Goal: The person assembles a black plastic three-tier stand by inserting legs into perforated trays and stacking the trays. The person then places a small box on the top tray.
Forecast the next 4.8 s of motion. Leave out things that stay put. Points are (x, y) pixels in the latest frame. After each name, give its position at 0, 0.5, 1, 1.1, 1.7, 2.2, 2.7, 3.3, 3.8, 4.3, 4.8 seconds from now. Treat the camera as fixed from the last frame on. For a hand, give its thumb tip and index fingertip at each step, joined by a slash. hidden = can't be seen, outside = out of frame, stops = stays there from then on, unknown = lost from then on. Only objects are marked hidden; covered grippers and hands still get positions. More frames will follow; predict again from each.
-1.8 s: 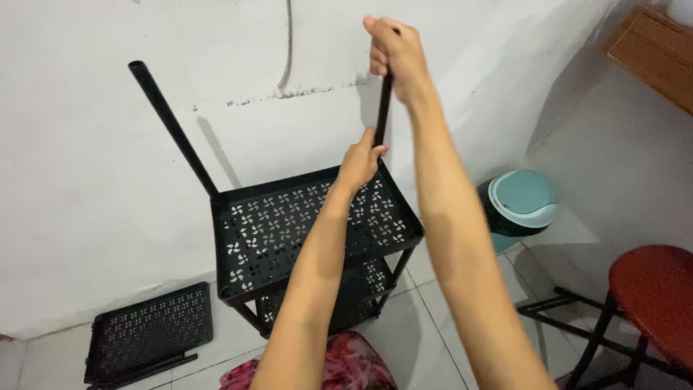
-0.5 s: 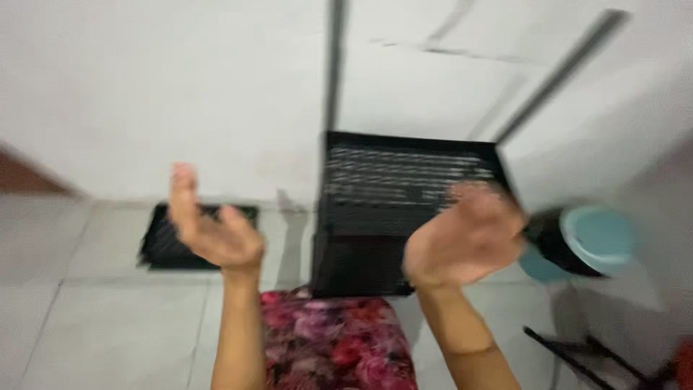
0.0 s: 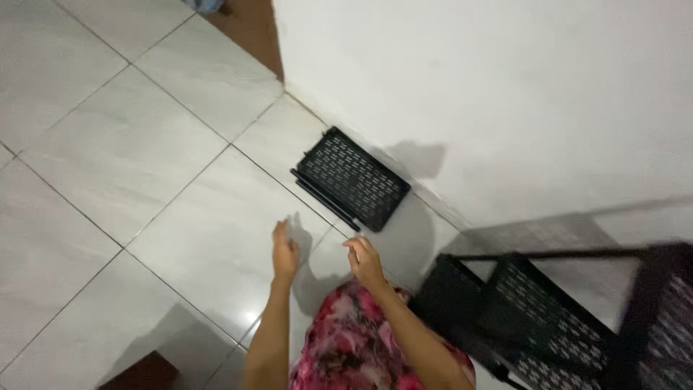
black plastic leg tube: (328, 197) (325, 205) (337, 220) (340, 245) outside outside outside outside outside outside outside
left hand: (291, 242)/(285, 219) (303, 262)/(300, 237) (305, 237)/(302, 225) (308, 218)/(305, 218) (553, 271)/(578, 266) (560, 286)/(583, 278) (577, 309)/(589, 291) outside outside/(686, 327) outside outside
right hand: (351, 249)/(346, 242) (350, 238)/(353, 232) (351, 255)/(355, 244) (349, 275)/(355, 259) (630, 318)/(623, 312) (635, 295)/(625, 288) (607, 300)/(618, 297) unknown

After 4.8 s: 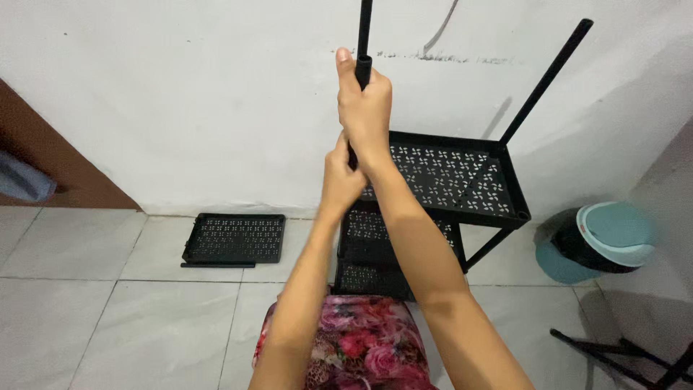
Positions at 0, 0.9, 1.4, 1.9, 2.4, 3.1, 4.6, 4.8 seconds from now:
black plastic leg tube: (361, 108) (405, 101) stops
black plastic leg tube: (218, 265) (218, 265) (218, 265) (237, 282) (248, 276) outside outside outside
left hand: (370, 150)/(367, 138) (272, 224)/(268, 218) (323, 322)/(320, 316) (317, 318)/(312, 312) (304, 312)/(304, 314) (485, 223)/(500, 216) (658, 179)/(620, 182) (638, 188)/(617, 184)
right hand: (341, 51)/(350, 97) (274, 243)/(280, 240) (274, 296)/(265, 283) (284, 290)/(279, 281) (286, 296)/(285, 287) (580, 197)/(591, 195) outside outside

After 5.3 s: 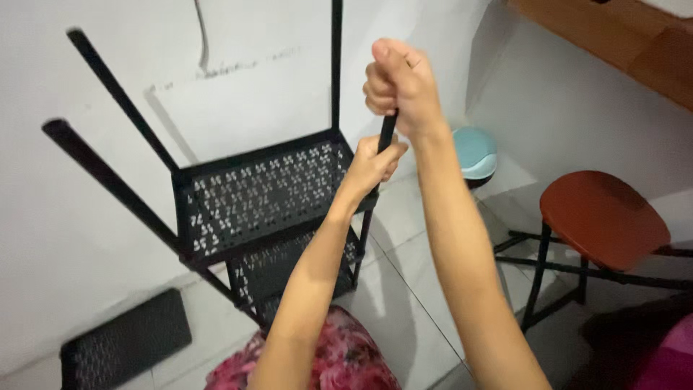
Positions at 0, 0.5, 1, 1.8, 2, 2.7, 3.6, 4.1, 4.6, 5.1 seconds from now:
black plastic leg tube: (388, 128) (384, 135) (383, 120) hidden hidden hidden hidden hidden (388, 210) (388, 210)
black perforated plastic tray: (127, 341) (127, 341) (127, 341) (127, 341) (127, 341) (171, 351) (88, 386) outside outside outside
left hand: (402, 146)/(390, 159) (404, 143)/(396, 148) (394, 159)/(392, 155) outside outside outside outside outside outside outside/(2, 219)
right hand: (383, 41)/(398, 74) (390, 43)/(387, 84) (371, 73)/(372, 105) (227, 338)/(230, 333) (225, 334)/(239, 327) (248, 331)/(254, 336) (214, 314)/(213, 312) (131, 317)/(131, 313) (24, 260)/(45, 259) (333, 63)/(340, 85)

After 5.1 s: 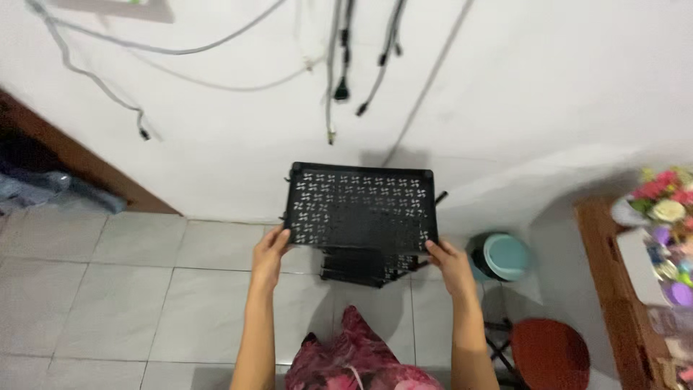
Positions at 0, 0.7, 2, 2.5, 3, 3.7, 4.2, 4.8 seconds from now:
black perforated plastic tray: (361, 208) (401, 206) (399, 204) (394, 204) (397, 209) (398, 206) (393, 213) (398, 214)
left hand: (285, 232)/(286, 224) (330, 220)/(329, 213) (328, 221)/(333, 227) (335, 235)/(331, 227) (338, 237)/(334, 229) (330, 235)/(332, 226) (333, 190)/(334, 170) (339, 193)/(344, 178)
right hand: (429, 241)/(428, 238) (454, 240)/(453, 239) (410, 220)/(416, 209) (336, 237)/(324, 220) (333, 239)/(329, 226) (334, 239)/(330, 228) (351, 191)/(350, 190) (341, 179)/(353, 182)

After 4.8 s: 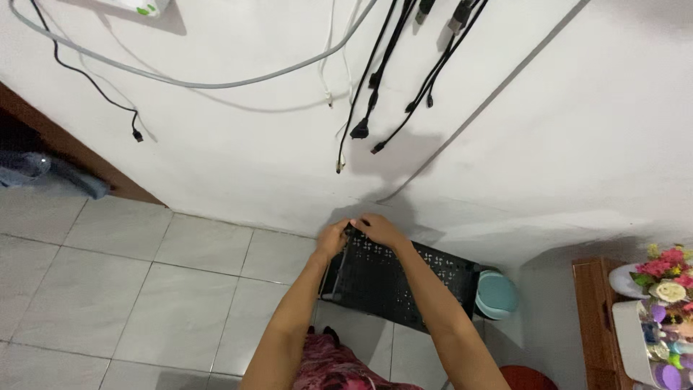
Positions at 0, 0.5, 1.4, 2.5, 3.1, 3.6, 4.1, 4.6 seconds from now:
left hand: (345, 233)/(354, 220) (346, 235)/(356, 221) (350, 221)/(347, 228) (449, 332)/(462, 323) (477, 340)/(489, 319) (482, 339)/(498, 312) (483, 289)/(474, 257) (479, 289)/(474, 258)
right hand: (352, 223)/(361, 227) (352, 221)/(365, 227) (366, 205)/(364, 203) (480, 319)/(465, 315) (471, 321)/(467, 306) (471, 306)/(460, 292) (475, 264)/(462, 251) (466, 255)/(453, 253)

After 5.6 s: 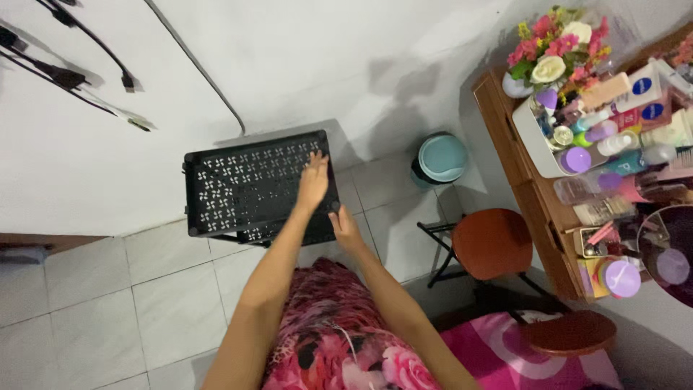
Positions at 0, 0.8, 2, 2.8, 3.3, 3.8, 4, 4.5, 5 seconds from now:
black plastic tiered stand: (276, 222) (276, 222) (283, 206) (283, 200) (282, 205) (282, 209) (285, 207) (281, 213) (331, 211)
black perforated plastic tray: (261, 184) (258, 183) (262, 175) (271, 182) (267, 184) (269, 188) (269, 182) (265, 183) (329, 186)
left hand: (322, 163)/(326, 155) (336, 201)/(329, 178) (183, 199)/(197, 214) (194, 205)/(203, 217) (189, 204)/(202, 220) (191, 205)/(202, 219) (193, 203)/(202, 215) (190, 201)/(201, 211) (258, 183)/(261, 195)
right hand: (329, 213)/(333, 203) (329, 161)/(328, 167) (328, 154)/(335, 172) (316, 108)/(327, 122) (319, 131)/(329, 138) (332, 166)/(340, 189) (330, 161)/(337, 174) (333, 186)/(336, 173) (402, 210)/(406, 197)

